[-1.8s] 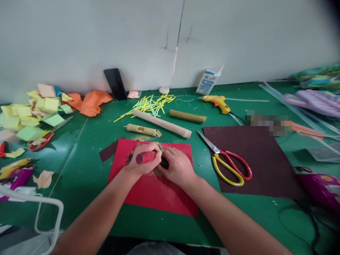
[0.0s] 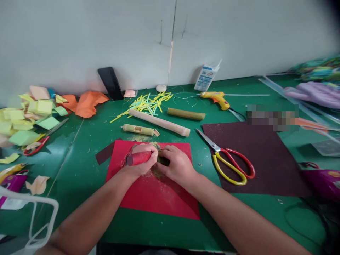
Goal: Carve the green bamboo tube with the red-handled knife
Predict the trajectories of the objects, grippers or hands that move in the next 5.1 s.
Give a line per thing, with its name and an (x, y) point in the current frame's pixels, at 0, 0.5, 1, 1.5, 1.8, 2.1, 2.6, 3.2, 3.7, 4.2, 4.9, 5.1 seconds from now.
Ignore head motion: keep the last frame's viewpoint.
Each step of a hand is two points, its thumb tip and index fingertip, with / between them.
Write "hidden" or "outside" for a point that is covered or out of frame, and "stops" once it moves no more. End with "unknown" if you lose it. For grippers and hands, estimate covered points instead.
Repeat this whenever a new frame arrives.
red-handled knife: (143, 157) (138, 155) (137, 153) (133, 152) (133, 155) (135, 155) (137, 152) (139, 153) (140, 151) (141, 150) (140, 147) (140, 148)
left hand: (157, 153)/(155, 159) (153, 151)/(150, 160) (154, 153)/(151, 161) (152, 148)/(152, 157) (150, 153)/(151, 158) (152, 153)/(152, 159) (153, 149)/(154, 153) (155, 149)/(154, 155) (155, 148)/(154, 154) (156, 148)/(153, 153) (153, 149)/(151, 156) (155, 145)/(153, 153)

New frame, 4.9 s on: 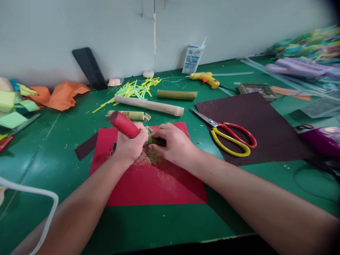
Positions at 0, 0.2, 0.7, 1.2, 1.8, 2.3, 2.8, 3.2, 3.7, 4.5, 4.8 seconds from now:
red-handled knife: (129, 128) (128, 129) (127, 136) (132, 136) (177, 128) (175, 127) (183, 126) (179, 131) (179, 140) (182, 136) (180, 139)
green bamboo tube: (152, 140) (151, 140) (152, 140) (153, 144) (144, 142) (144, 144) stops
left hand: (145, 130)/(143, 138) (147, 124)/(145, 133) (146, 127)/(147, 128) (156, 133)/(153, 119) (142, 147)/(142, 140) (146, 149)/(145, 143) stops
right hand: (151, 145)/(155, 144) (152, 146)/(154, 143) (152, 145)/(152, 137) (147, 143)/(140, 130) (148, 124)/(155, 130) (148, 126)/(154, 135) (156, 123)/(163, 135) (152, 128)/(158, 135) (154, 133)/(159, 137) (156, 132)/(160, 140) (154, 136)/(156, 141)

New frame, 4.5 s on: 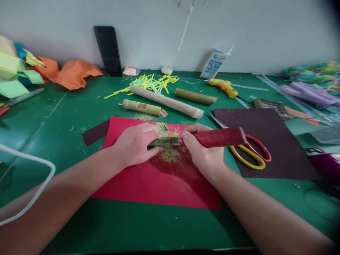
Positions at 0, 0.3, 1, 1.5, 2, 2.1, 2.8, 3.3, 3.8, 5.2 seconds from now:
red-handled knife: (210, 139) (207, 142) (208, 143) (208, 144) (205, 142) (206, 142) (205, 137) (215, 125) (228, 127) (201, 136)
green bamboo tube: (159, 142) (158, 142) (159, 139) (159, 140) (159, 141) (159, 141) (160, 141) (161, 142) (161, 141) (164, 150)
left hand: (162, 146)/(159, 140) (161, 146)/(159, 141) (160, 142)/(157, 140) (161, 144)/(158, 142) (161, 144)/(158, 142) (161, 144)/(158, 142) (161, 145)/(158, 141) (161, 146)/(158, 142) (161, 147)/(158, 142) (165, 153)/(164, 148)
right hand: (180, 130)/(183, 140) (176, 134)/(177, 139) (178, 133)/(177, 136) (178, 135)/(177, 139) (176, 133)/(175, 135) (176, 133)/(175, 135) (177, 131)/(179, 128) (182, 125)/(183, 122) (192, 118)/(185, 129) (173, 141)/(176, 150)

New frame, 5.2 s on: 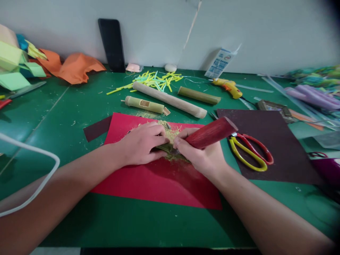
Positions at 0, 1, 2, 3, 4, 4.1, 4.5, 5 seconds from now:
red-handled knife: (205, 135) (205, 136) (211, 133) (207, 132) (212, 133) (211, 134) (203, 135) (208, 133)
right hand: (176, 140)/(179, 149) (173, 138)/(179, 147) (178, 132)/(182, 145) (174, 133)/(180, 146) (179, 130)/(182, 137) (177, 130)/(182, 141) (170, 137)/(178, 148) (175, 132)/(180, 146)

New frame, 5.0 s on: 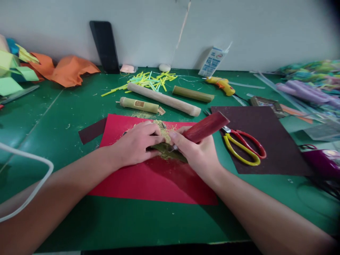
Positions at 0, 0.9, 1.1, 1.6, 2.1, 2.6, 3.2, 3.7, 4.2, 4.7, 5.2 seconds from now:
red-handled knife: (200, 130) (198, 133) (200, 136) (200, 135) (209, 131) (196, 135) (198, 136) (206, 132) (197, 137) (202, 135) (196, 138)
right hand: (169, 131)/(174, 144) (165, 135)/(173, 147) (166, 137)/(175, 150) (167, 135)/(177, 150) (174, 127)/(179, 136) (166, 137)/(173, 150) (167, 136)/(174, 150) (172, 130)/(176, 139) (163, 139)/(172, 150) (169, 133)/(176, 148) (163, 139)/(173, 150)

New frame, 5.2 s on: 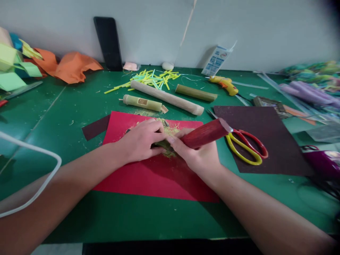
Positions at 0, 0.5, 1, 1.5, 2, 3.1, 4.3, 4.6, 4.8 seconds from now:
red-handled knife: (201, 136) (202, 137) (204, 133) (207, 136) (203, 134) (204, 127) (207, 130) (204, 131) (203, 132)
right hand: (167, 137)/(177, 148) (167, 137)/(174, 146) (172, 134)/(181, 148) (171, 133)/(177, 140) (170, 136)/(178, 148) (172, 129)/(180, 138) (174, 132)/(180, 145) (172, 133)/(179, 145) (171, 135)/(179, 148)

